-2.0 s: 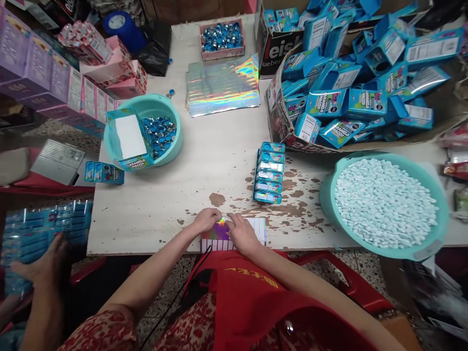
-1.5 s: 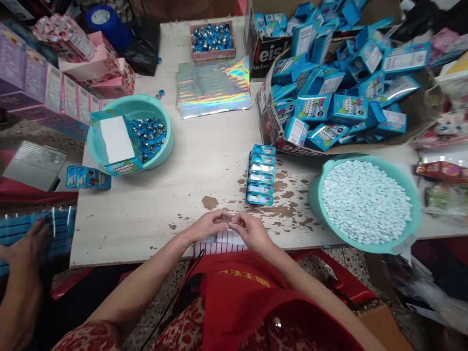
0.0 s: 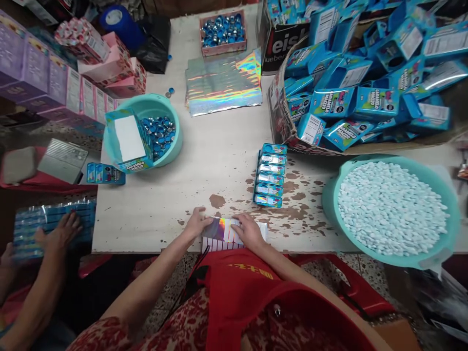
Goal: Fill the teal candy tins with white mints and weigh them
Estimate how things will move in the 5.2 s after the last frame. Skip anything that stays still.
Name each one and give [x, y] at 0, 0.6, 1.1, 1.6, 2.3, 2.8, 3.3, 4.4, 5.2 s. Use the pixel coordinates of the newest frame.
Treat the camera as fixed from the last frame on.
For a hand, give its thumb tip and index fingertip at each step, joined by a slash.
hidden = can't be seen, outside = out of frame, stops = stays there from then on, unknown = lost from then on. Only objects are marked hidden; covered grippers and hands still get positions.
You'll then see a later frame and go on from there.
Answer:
holographic sticker sheet: [233, 235] [232, 236] [230, 236] [235, 234] [235, 234] [235, 234] [235, 234] [230, 234] [233, 245]
display pack of teal tins: [271, 175] [271, 175] [271, 175] [271, 175] [270, 180] [258, 179] [151, 218] [113, 220] [101, 227]
holographic sticker strip: hidden hidden [222, 228] [259, 164] hidden hidden hidden hidden hidden
left hand: [214, 218]/[209, 213] [213, 216]/[212, 217] [213, 211]/[214, 210] [252, 162]/[253, 161] [262, 146]/[255, 142] [261, 160]/[263, 156] [149, 202]/[153, 197] [152, 207]/[142, 198] [204, 220]/[204, 215]
right hand: [232, 224]/[231, 219] [224, 227]/[219, 219] [224, 224]/[226, 227] [267, 160]/[268, 163] [280, 149]/[285, 151] [266, 164]/[260, 166] [173, 208]/[176, 203] [265, 223]/[268, 219] [262, 238]/[258, 229]

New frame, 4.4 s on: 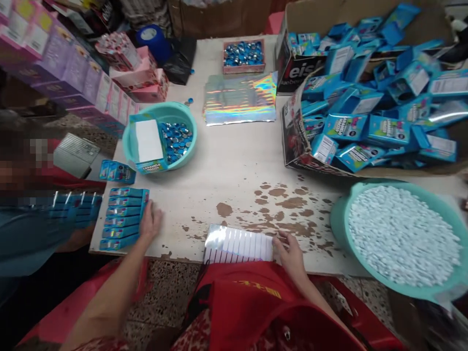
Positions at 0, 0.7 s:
holographic sticker sheet: [238, 246] [244, 257]
display pack of teal tins: [124, 218] [115, 224]
left hand: [159, 209]/[151, 199] [215, 227]/[213, 223]
right hand: [275, 237]/[276, 233] [273, 253]/[268, 243]

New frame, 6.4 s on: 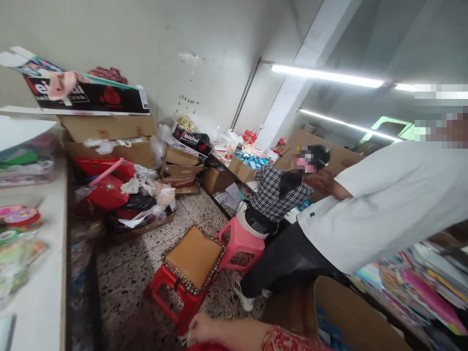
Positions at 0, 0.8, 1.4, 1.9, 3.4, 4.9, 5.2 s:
right hand: [179, 333]/[185, 334] [165, 337]/[162, 337] outside outside outside outside outside

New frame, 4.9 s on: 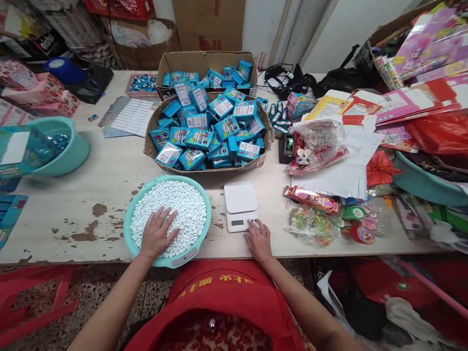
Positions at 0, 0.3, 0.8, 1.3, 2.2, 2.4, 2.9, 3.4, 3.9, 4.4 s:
teal candy tin: hidden hidden [200, 140] [196, 142] [215, 240] [220, 238] stops
thin white pen: hidden hidden hidden hidden hidden hidden [288, 204] [314, 199] [385, 193] [264, 213]
left hand: [177, 227]/[178, 212] [177, 227]/[177, 212] [185, 219]/[183, 212] [179, 209]/[179, 205] [179, 203]/[178, 200] [177, 203]/[172, 198] [245, 203]/[243, 200] [310, 206]/[302, 211] [302, 214]/[295, 220] [171, 242]/[170, 245]
right hand: [246, 234]/[246, 230] [245, 235]/[246, 231] [208, 158]/[207, 138] [202, 152]/[200, 138] [211, 246]/[216, 236] [231, 229]/[238, 219] [280, 205]/[281, 201] [322, 202]/[311, 199] [398, 183]/[382, 187] [263, 212]/[257, 213]

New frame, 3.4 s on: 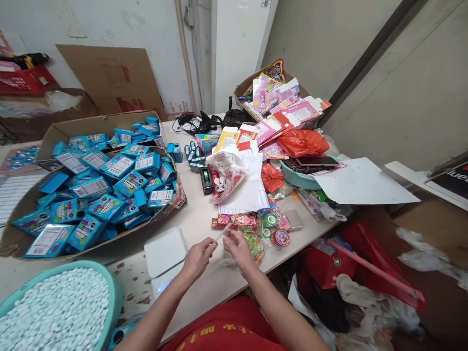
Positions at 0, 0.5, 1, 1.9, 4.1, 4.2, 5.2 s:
thin white pen: [222, 234] [263, 210] [180, 270] hidden hidden hidden [209, 261]
white paper record sheet: [246, 185] [246, 185] [246, 185] [246, 185] [238, 254] [218, 270] [214, 274]
left hand: [217, 243]/[217, 250] [216, 253]/[215, 261] outside outside [172, 261]/[184, 262] [172, 261]/[185, 265] [196, 307]/[192, 318]
right hand: [222, 238]/[222, 234] [264, 200]/[263, 204] [175, 272]/[175, 273] [87, 281]/[87, 281] [243, 223]/[246, 214] [224, 235]/[225, 235] [200, 259]/[204, 257]

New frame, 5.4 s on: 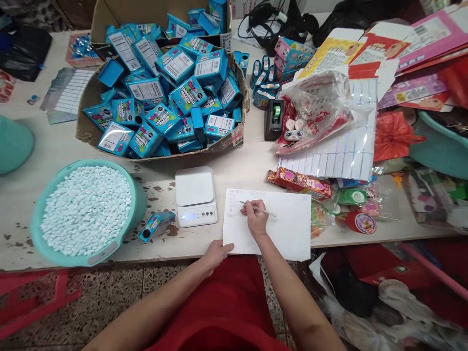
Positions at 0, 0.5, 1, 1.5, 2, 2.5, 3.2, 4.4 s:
thin white pen: [257, 209] [252, 213] [251, 213] [255, 213] [266, 204] [270, 244] [262, 239] outside
white paper record sheet: [267, 223] [264, 221] [263, 219] [263, 220] [262, 228] [262, 228] [262, 228] outside
left hand: [236, 243]/[230, 250] [237, 242]/[229, 250] [237, 241]/[229, 251] [237, 242]/[228, 250] [216, 251]/[210, 249] [220, 239]/[221, 234] [230, 235]/[231, 235] [351, 116]/[338, 95]
right hand: [248, 201]/[250, 205] [241, 204]/[241, 206] [241, 204]/[241, 207] [244, 205]/[244, 207] [253, 196]/[254, 198] [245, 235]/[246, 238] [238, 236]/[239, 235] outside

